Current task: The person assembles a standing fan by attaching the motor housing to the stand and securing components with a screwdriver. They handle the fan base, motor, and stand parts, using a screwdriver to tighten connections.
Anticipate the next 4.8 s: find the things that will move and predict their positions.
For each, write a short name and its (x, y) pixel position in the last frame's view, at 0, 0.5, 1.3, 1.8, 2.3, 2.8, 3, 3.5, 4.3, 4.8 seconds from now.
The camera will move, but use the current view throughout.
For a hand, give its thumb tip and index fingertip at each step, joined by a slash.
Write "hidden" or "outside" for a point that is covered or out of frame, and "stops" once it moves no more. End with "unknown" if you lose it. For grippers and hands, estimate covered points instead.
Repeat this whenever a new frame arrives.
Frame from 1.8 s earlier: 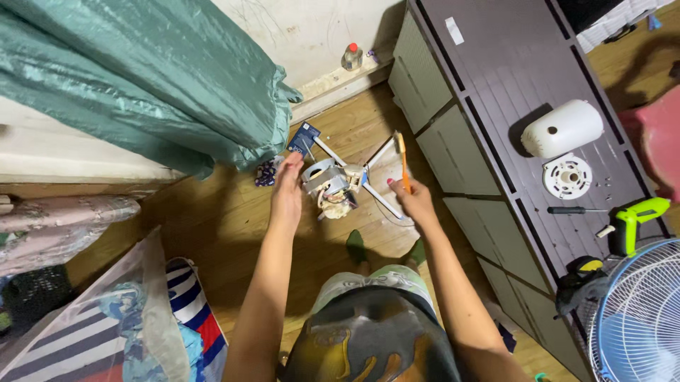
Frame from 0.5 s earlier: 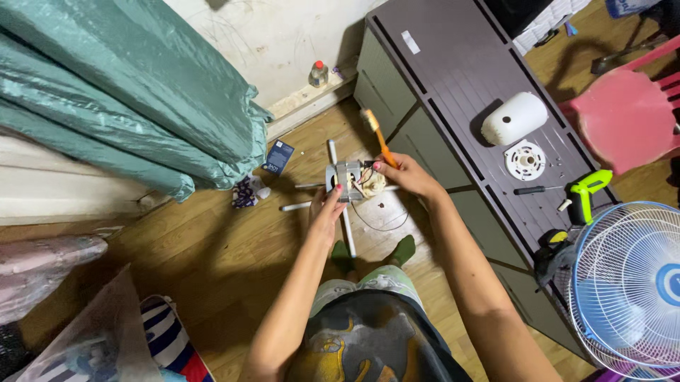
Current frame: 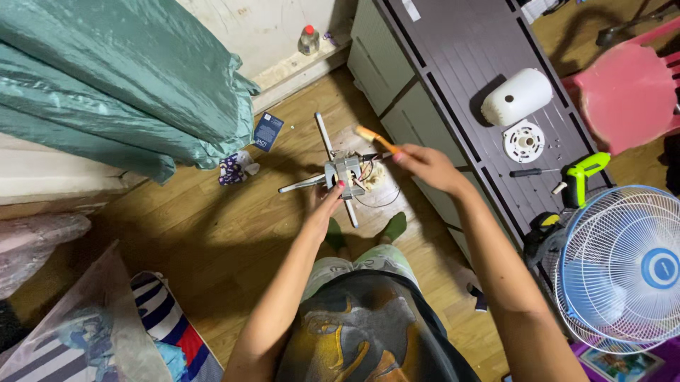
orange toothbrush: (382, 142) (396, 172) (388, 184) (392, 174) (385, 160) (385, 167) (384, 174) (397, 180) (380, 190) (396, 182)
left hand: (340, 188)/(332, 177) (349, 191)/(281, 183) (357, 195)/(326, 152) (349, 195)/(338, 165) (347, 192)/(334, 166) (347, 191)/(336, 166) (345, 188)/(332, 164) (344, 192)/(335, 167) (344, 185)/(328, 163) (341, 184)/(327, 164)
right hand: (398, 158)/(395, 158) (420, 167)/(421, 163) (406, 173)/(414, 167) (408, 160)/(417, 151) (401, 160)/(412, 153) (401, 170)/(413, 167) (401, 180)/(410, 177) (414, 180)/(424, 174) (396, 205)/(400, 209) (416, 184)/(421, 185)

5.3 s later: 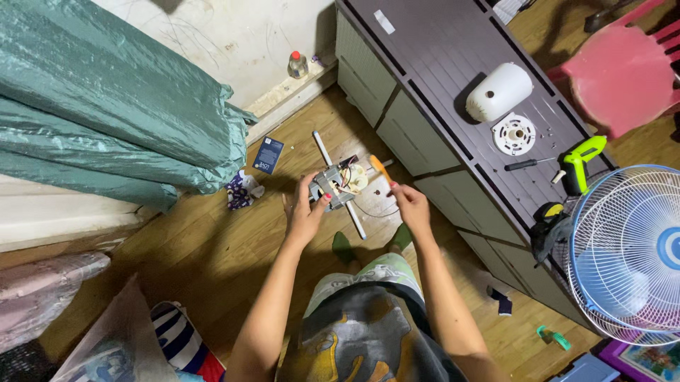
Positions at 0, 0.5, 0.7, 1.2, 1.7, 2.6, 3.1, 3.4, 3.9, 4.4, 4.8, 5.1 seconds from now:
white and blue fan stand with exposed motor: (335, 186) (333, 187) (331, 187) (334, 190) (331, 184) (330, 181) (334, 188) (348, 171) (343, 147) (346, 134) (340, 124) (336, 132)
orange toothbrush: (384, 173) (366, 171) (365, 169) (372, 163) (352, 167) (391, 176) (383, 149) (397, 112) (403, 83) (399, 78) (404, 65) (403, 65)
left hand: (329, 194)/(316, 173) (324, 195)/(314, 173) (322, 195)/(313, 173) (327, 200)/(316, 177) (282, 187)/(288, 177) (292, 190)/(296, 185) (322, 172)/(325, 166) (342, 151)/(345, 147) (348, 126)/(350, 124) (350, 126)/(348, 119) (346, 142)/(331, 102) (337, 168)/(313, 132)
right hand: (392, 184)/(389, 195) (379, 178)/(373, 183) (377, 174)/(374, 177) (380, 174)/(375, 178) (374, 191)/(371, 176) (383, 205)/(388, 195) (370, 174)/(400, 146) (380, 143)/(420, 122) (391, 104)/(423, 82) (390, 100)/(421, 74) (392, 89)/(417, 64) (392, 89)/(416, 64)

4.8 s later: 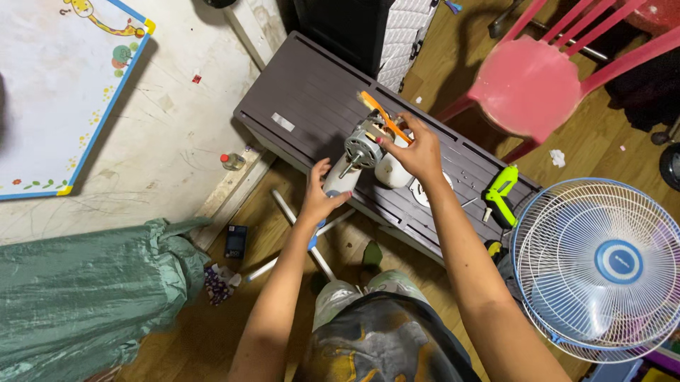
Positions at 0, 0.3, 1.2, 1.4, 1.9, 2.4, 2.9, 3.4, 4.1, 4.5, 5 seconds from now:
white and blue fan stand with exposed motor: (340, 180) (337, 186) (337, 184) (339, 189) (342, 190) (352, 204) (368, 210) (363, 218) (356, 265) (359, 268) (367, 274)
orange toothbrush: (387, 119) (386, 119) (403, 109) (406, 121) (444, 120) (489, 176) (522, 213) (514, 213) (486, 208) (495, 209) (500, 213)
left hand: (349, 195)/(327, 162) (345, 217)/(315, 188) (311, 191)/(326, 183) (316, 196)/(329, 185) (314, 194)/(331, 186) (322, 191)/(329, 193) (341, 192)/(341, 198) (329, 202)/(332, 203) (321, 255)/(332, 250) (325, 258)/(335, 256) (337, 261)/(345, 260)
right hand: (381, 142)/(398, 115) (381, 142)/(397, 115) (390, 141)/(407, 112) (393, 150)/(414, 125) (430, 144)/(447, 132) (476, 195)/(483, 190) (508, 225)/(513, 220) (501, 226)/(501, 220) (481, 228)/(478, 220) (488, 228)/(483, 223) (497, 232)/(488, 226)

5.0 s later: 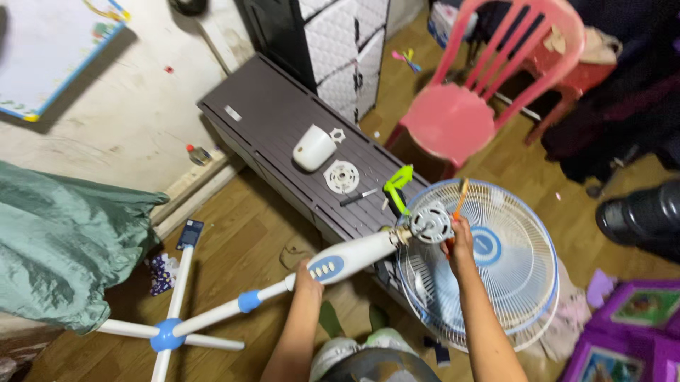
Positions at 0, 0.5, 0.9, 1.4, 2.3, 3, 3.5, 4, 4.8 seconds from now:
white and blue fan stand with exposed motor: (336, 263) (346, 265) (351, 287) (350, 285) (347, 226) (338, 205) (338, 184) (336, 167) (329, 161)
orange toothbrush: (459, 206) (464, 193) (444, 192) (441, 186) (481, 207) (467, 223) (459, 226) (446, 220) (423, 218)
left hand: (308, 253)/(315, 253) (319, 259)/(329, 254) (325, 287)/(338, 278) (324, 286)/(335, 279) (316, 215)/(313, 225) (311, 185)/(300, 195) (315, 161)/(298, 170) (316, 143)/(295, 152) (312, 134)/(288, 141)
right hand: (456, 222)/(449, 218) (463, 206)/(454, 209) (445, 208)/(438, 206) (446, 202)/(437, 199) (479, 218)/(461, 221) (463, 235)/(442, 230) (454, 235)/(435, 228) (443, 229)/(423, 222) (421, 224)/(398, 225)

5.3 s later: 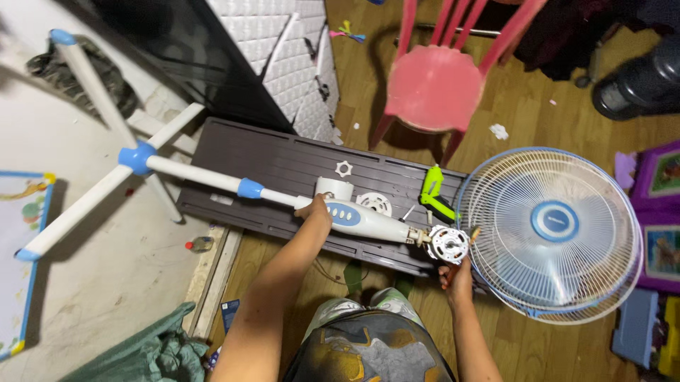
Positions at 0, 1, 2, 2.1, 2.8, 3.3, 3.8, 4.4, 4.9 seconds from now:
orange toothbrush: (471, 244) (460, 237) (443, 272) (437, 267) (429, 256) (447, 263) (447, 228) (441, 239) (477, 276)
left hand: (324, 196)/(304, 210) (312, 194)/(312, 199) (392, 240)/(400, 214) (392, 239)/(401, 214) (391, 238)/(402, 213) (394, 240)/(401, 214) stops
right hand: (467, 251)/(447, 250) (456, 247)/(439, 247) (452, 295)/(453, 292) (445, 291)/(448, 282) (439, 281)/(441, 275) (456, 290)/(457, 290) (450, 261)/(452, 245) (443, 268)/(445, 255) (483, 301)/(483, 293)

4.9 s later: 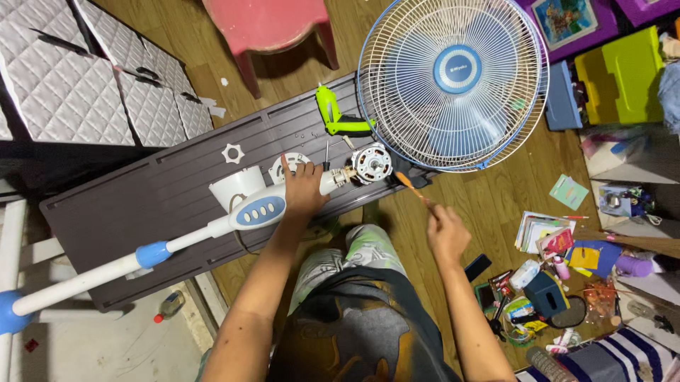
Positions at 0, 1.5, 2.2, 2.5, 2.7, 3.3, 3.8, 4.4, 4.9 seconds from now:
white and blue fan stand with exposed motor: (265, 209) (280, 192) (276, 186) (280, 186) (281, 183) (282, 183) (281, 187) (268, 217) (259, 223)
orange toothbrush: (414, 191) (409, 146) (418, 123) (405, 119) (392, 124) (388, 117) (381, 116) (355, 100) (413, 176)
left hand: (328, 196)/(319, 168) (382, 180)/(375, 144) (386, 176)/(381, 140) (392, 177)/(385, 141) (394, 176)/(389, 140) (397, 175)/(394, 141) (400, 179)/(394, 142) (323, 191)/(317, 185) (312, 186)/(300, 176)
right hand: (430, 211)/(427, 204) (436, 150)/(433, 145) (447, 120)/(441, 120) (432, 115)/(427, 120) (413, 114)/(410, 117) (408, 107)/(401, 109) (394, 104)/(393, 106) (380, 117)/(384, 116) (437, 176)/(431, 176)

